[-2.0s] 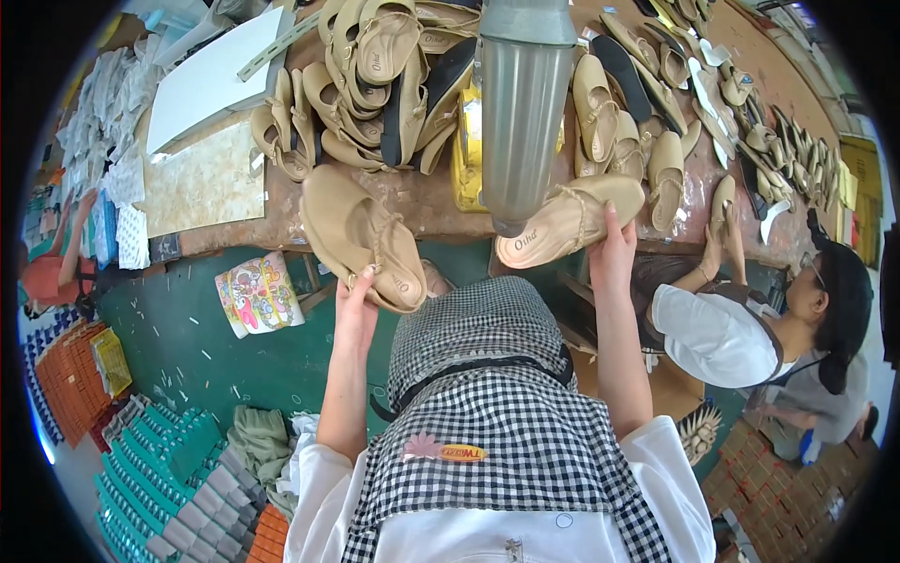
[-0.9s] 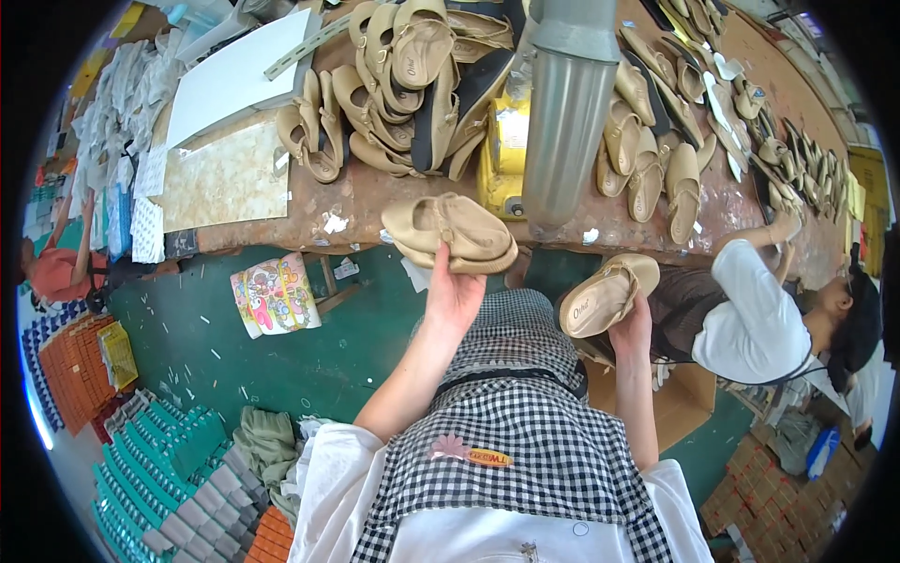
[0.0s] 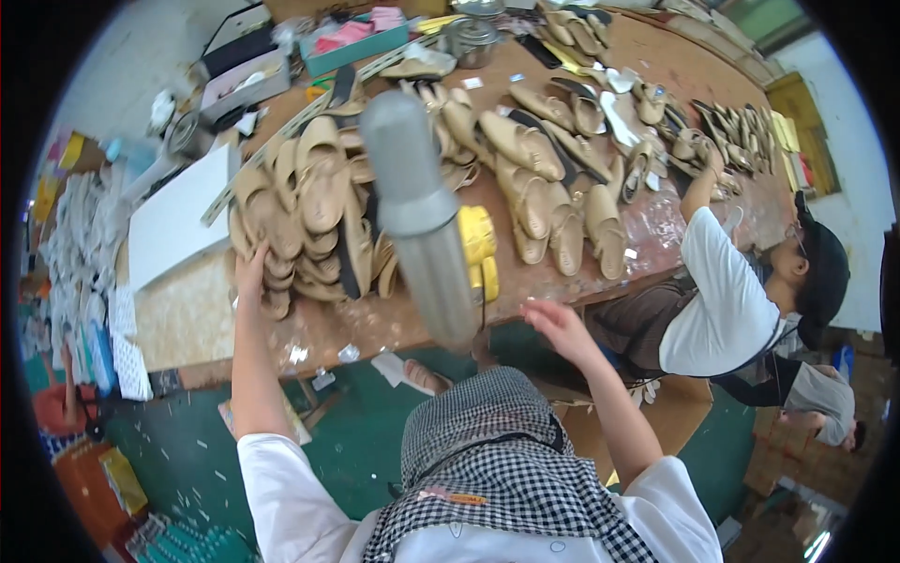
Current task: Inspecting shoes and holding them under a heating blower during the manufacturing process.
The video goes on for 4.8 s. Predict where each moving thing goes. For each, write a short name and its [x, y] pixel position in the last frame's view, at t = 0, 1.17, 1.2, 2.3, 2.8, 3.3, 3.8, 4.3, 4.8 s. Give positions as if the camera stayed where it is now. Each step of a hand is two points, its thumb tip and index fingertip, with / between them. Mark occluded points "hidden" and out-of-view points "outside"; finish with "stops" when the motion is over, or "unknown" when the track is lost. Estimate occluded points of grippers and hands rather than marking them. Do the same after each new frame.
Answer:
bunch of beige mule shoes: hidden [513, 329] [503, 338] [510, 395] [481, 364] [514, 350] [480, 402] [364, 363] [342, 360]
beige mule shoe: hidden hidden hidden hidden hidden hidden hidden [546, 320] [577, 328]
left hand: [265, 241]/[250, 237] [513, 370]/[497, 348] [507, 370]/[491, 350] [473, 405]/[481, 393] [410, 371]/[427, 366] [444, 345]/[464, 342] [428, 388]/[452, 396] [364, 392]/[367, 378] [347, 391]/[343, 372]
right hand: [531, 317]/[526, 304] [545, 342]/[541, 345] [538, 361]/[533, 363] [535, 352]/[533, 332] [522, 343]/[522, 333] [554, 336]/[549, 327] [523, 354]/[522, 340] [594, 289]/[601, 273] [624, 287]/[626, 272]

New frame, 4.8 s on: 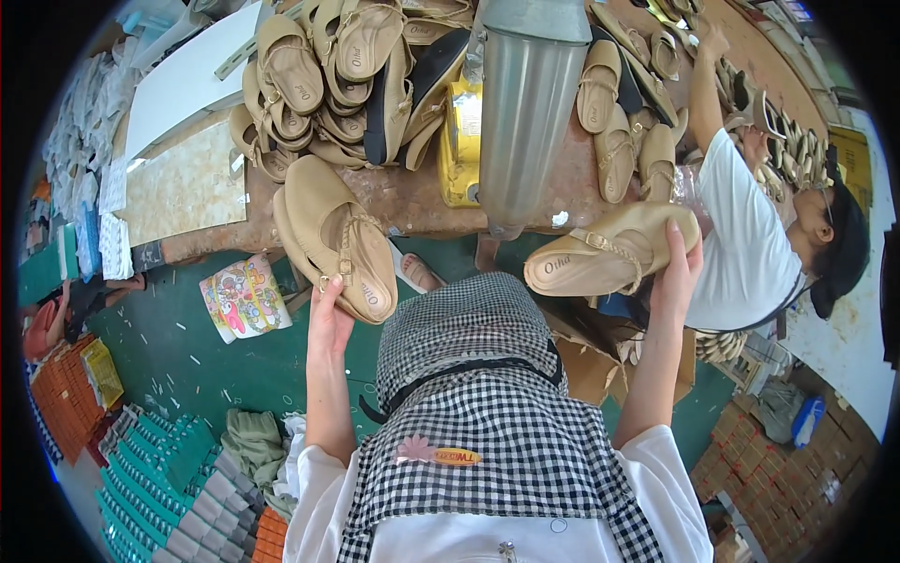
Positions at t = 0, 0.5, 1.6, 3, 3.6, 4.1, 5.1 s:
bunch of beige mule shoes: [336, 239] [317, 251] [476, 284] [431, 265] [437, 262] [464, 281] [440, 231]
beige mule shoe: [612, 251] [490, 221] hidden hidden hidden hidden [595, 294]
left hand: [336, 276]/[335, 254] [314, 281]/[322, 263] [459, 285]/[480, 284] [437, 283]/[471, 278] [434, 288]/[415, 266] [436, 303]/[418, 271] [436, 262]/[414, 234]
right hand: [673, 221]/[676, 207] [541, 190]/[546, 183] [585, 240]/[578, 225] [580, 268]/[574, 256] [572, 265]/[566, 251] [524, 224]/[503, 218] [631, 250]/[605, 248]

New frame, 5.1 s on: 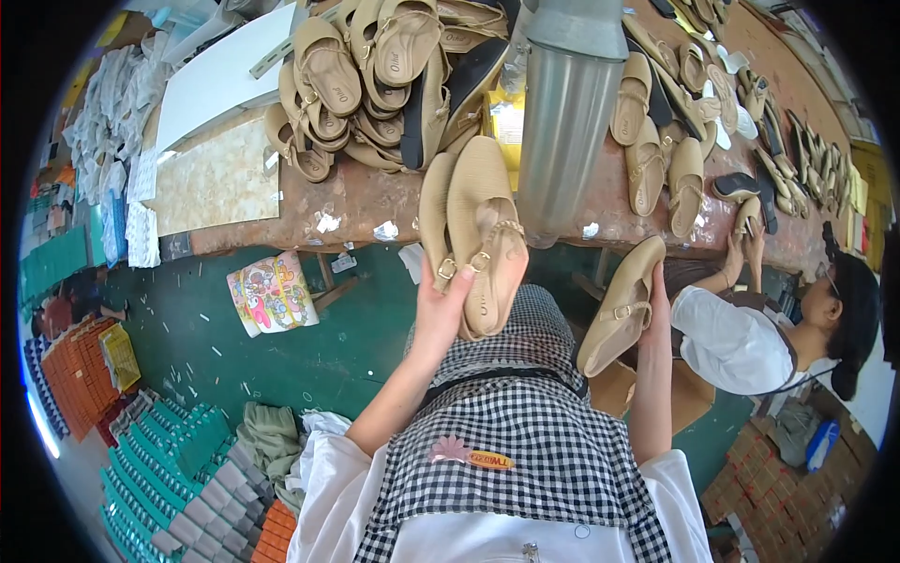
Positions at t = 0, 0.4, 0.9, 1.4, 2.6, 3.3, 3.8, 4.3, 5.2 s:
bunch of beige mule shoes: [474, 236] [518, 296] [487, 224] [414, 228] [343, 46] stops
beige mule shoe: [622, 307] [562, 296] [664, 315] hidden hidden hidden hidden hidden hidden
bunch of beige mule shoes: hidden hidden hidden hidden [620, 94] [528, 303] [526, 271] [550, 283] [492, 274]
left hand: [468, 267]/[447, 238] [478, 300]/[478, 280] [433, 237]/[458, 213] [396, 274]/[382, 234] [472, 324]/[466, 312] [486, 335]/[493, 297] [454, 265]/[465, 251] [482, 272]/[498, 256] [468, 278]/[513, 288]
right hand: [659, 264]/[633, 260] [586, 260]/[572, 249] [690, 285]/[672, 269] [564, 278]/[547, 260] [638, 130]/[636, 129] [603, 253]/[579, 244] [610, 247]/[588, 239] [591, 269]/[570, 262] [600, 260]/[582, 256]

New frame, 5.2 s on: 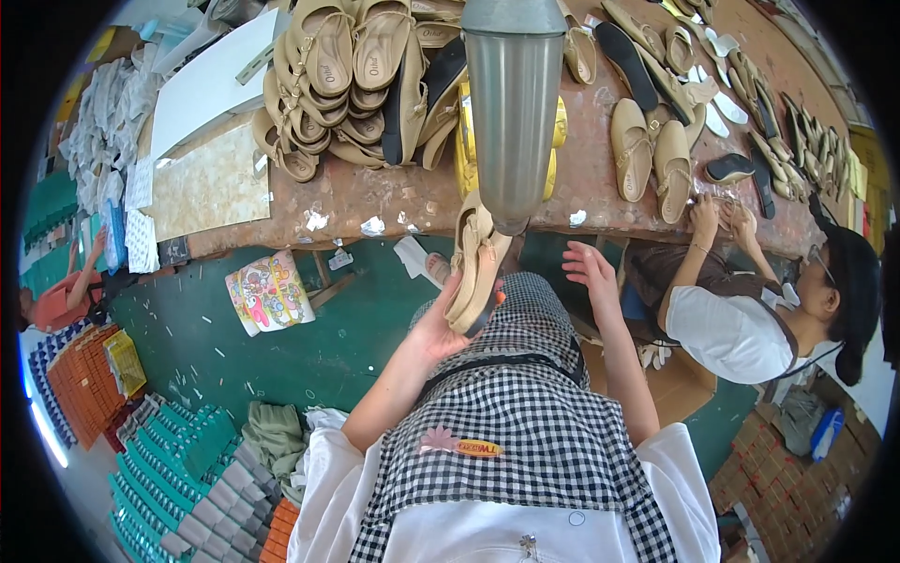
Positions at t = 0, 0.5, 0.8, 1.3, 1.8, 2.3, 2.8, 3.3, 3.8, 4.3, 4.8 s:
bunch of beige mule shoes: [477, 265] [470, 250] [442, 258] [469, 238] [420, 239] [305, 47] hidden hidden hidden hidden hidden
beige mule shoe: hidden hidden [512, 268] [589, 278] hidden hidden hidden hidden hidden hidden hidden
bunch of beige mule shoes: hidden hidden hidden hidden hidden [606, 151] [541, 236] [563, 279] [585, 230] [564, 251] [587, 260]
left hand: [453, 270]/[498, 278] [472, 284]/[435, 256] [421, 276]/[423, 254] [435, 266]/[443, 229] [409, 273]/[393, 235] [325, 86]/[304, 70] [548, 280]/[539, 265] [557, 320]/[557, 288] [582, 246]/[579, 236] [549, 278]/[547, 269] [557, 305]/[556, 273]
right hand: [588, 248]/[570, 244] [569, 234]/[553, 231] [571, 210]/[554, 205] [634, 230]/[615, 226] [566, 228]/[544, 220] [610, 177]/[626, 176] [564, 265]/[553, 260] [611, 90]/[626, 66] [613, 172]/[622, 157] [638, 162]/[635, 156] [613, 285]/[616, 271]

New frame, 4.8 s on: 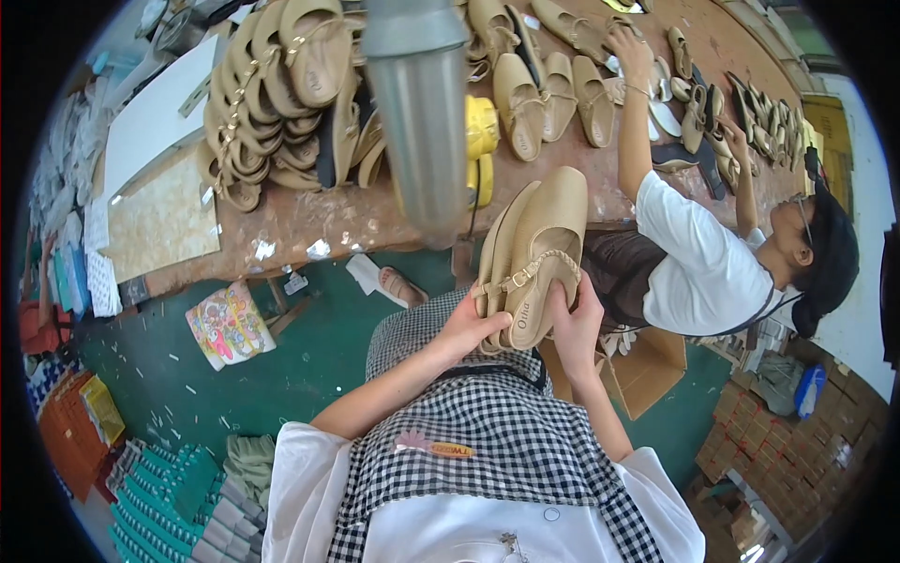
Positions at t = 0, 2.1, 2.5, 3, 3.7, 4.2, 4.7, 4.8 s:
bunch of beige mule shoes: [532, 260] [434, 313] [440, 290] [413, 277] [365, 277] [303, 243] [361, 214] [371, 210]
beige mule shoe: hidden hidden hidden hidden [507, 243] [540, 218] [530, 283] [542, 285]
left hand: [505, 308]/[503, 276] [404, 339]/[404, 304] [418, 305]/[435, 302] [399, 291]/[431, 284] [354, 300]/[359, 288] [316, 281]/[303, 252] [374, 251]/[365, 217] [381, 244]/[376, 214]
right hand: [559, 282]/[562, 268] [463, 258]/[460, 247] [538, 229]/[530, 217] [528, 242]/[525, 226] [550, 213]/[547, 203] [587, 204]/[581, 196] [555, 285]/[539, 276] [567, 285]/[553, 276]

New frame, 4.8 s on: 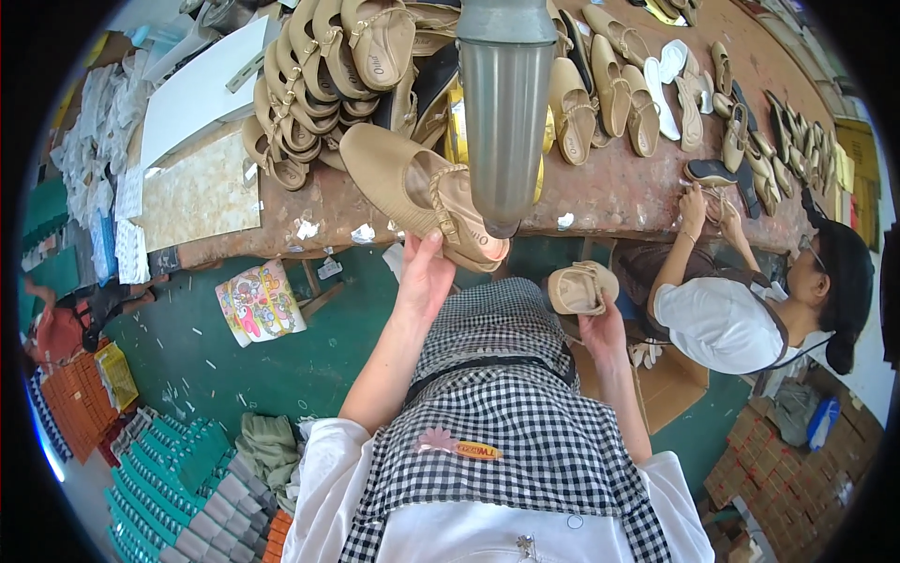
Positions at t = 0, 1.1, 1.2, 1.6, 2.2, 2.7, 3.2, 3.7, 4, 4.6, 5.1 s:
bunch of beige mule shoes: [425, 197] [420, 265] [339, 152] outside [362, 11] stops
bunch of beige mule shoes: hidden hidden hidden [639, 117] [589, 122] [592, 227] [551, 272] [484, 303] [483, 284] [513, 281] [505, 275]
left hand: [434, 230]/[429, 201] [404, 293]/[394, 251] [334, 192]/[308, 164] [368, 12]/[310, 12] [390, 273]/[382, 263] [574, 284]/[559, 256] [529, 327]/[518, 285] [456, 368]/[432, 304] [459, 331]/[426, 267] [473, 310]/[464, 271] [465, 291]/[495, 302]
right hand: [605, 290]/[593, 280] [538, 260]/[524, 250] [585, 243]/[571, 234] [621, 130]/[626, 130] [599, 148]/[599, 140] [610, 265]/[616, 244] [561, 330]/[591, 299] [552, 250]/[537, 242] [553, 225]/[537, 222] [589, 226]/[572, 216] [603, 212]/[594, 199]

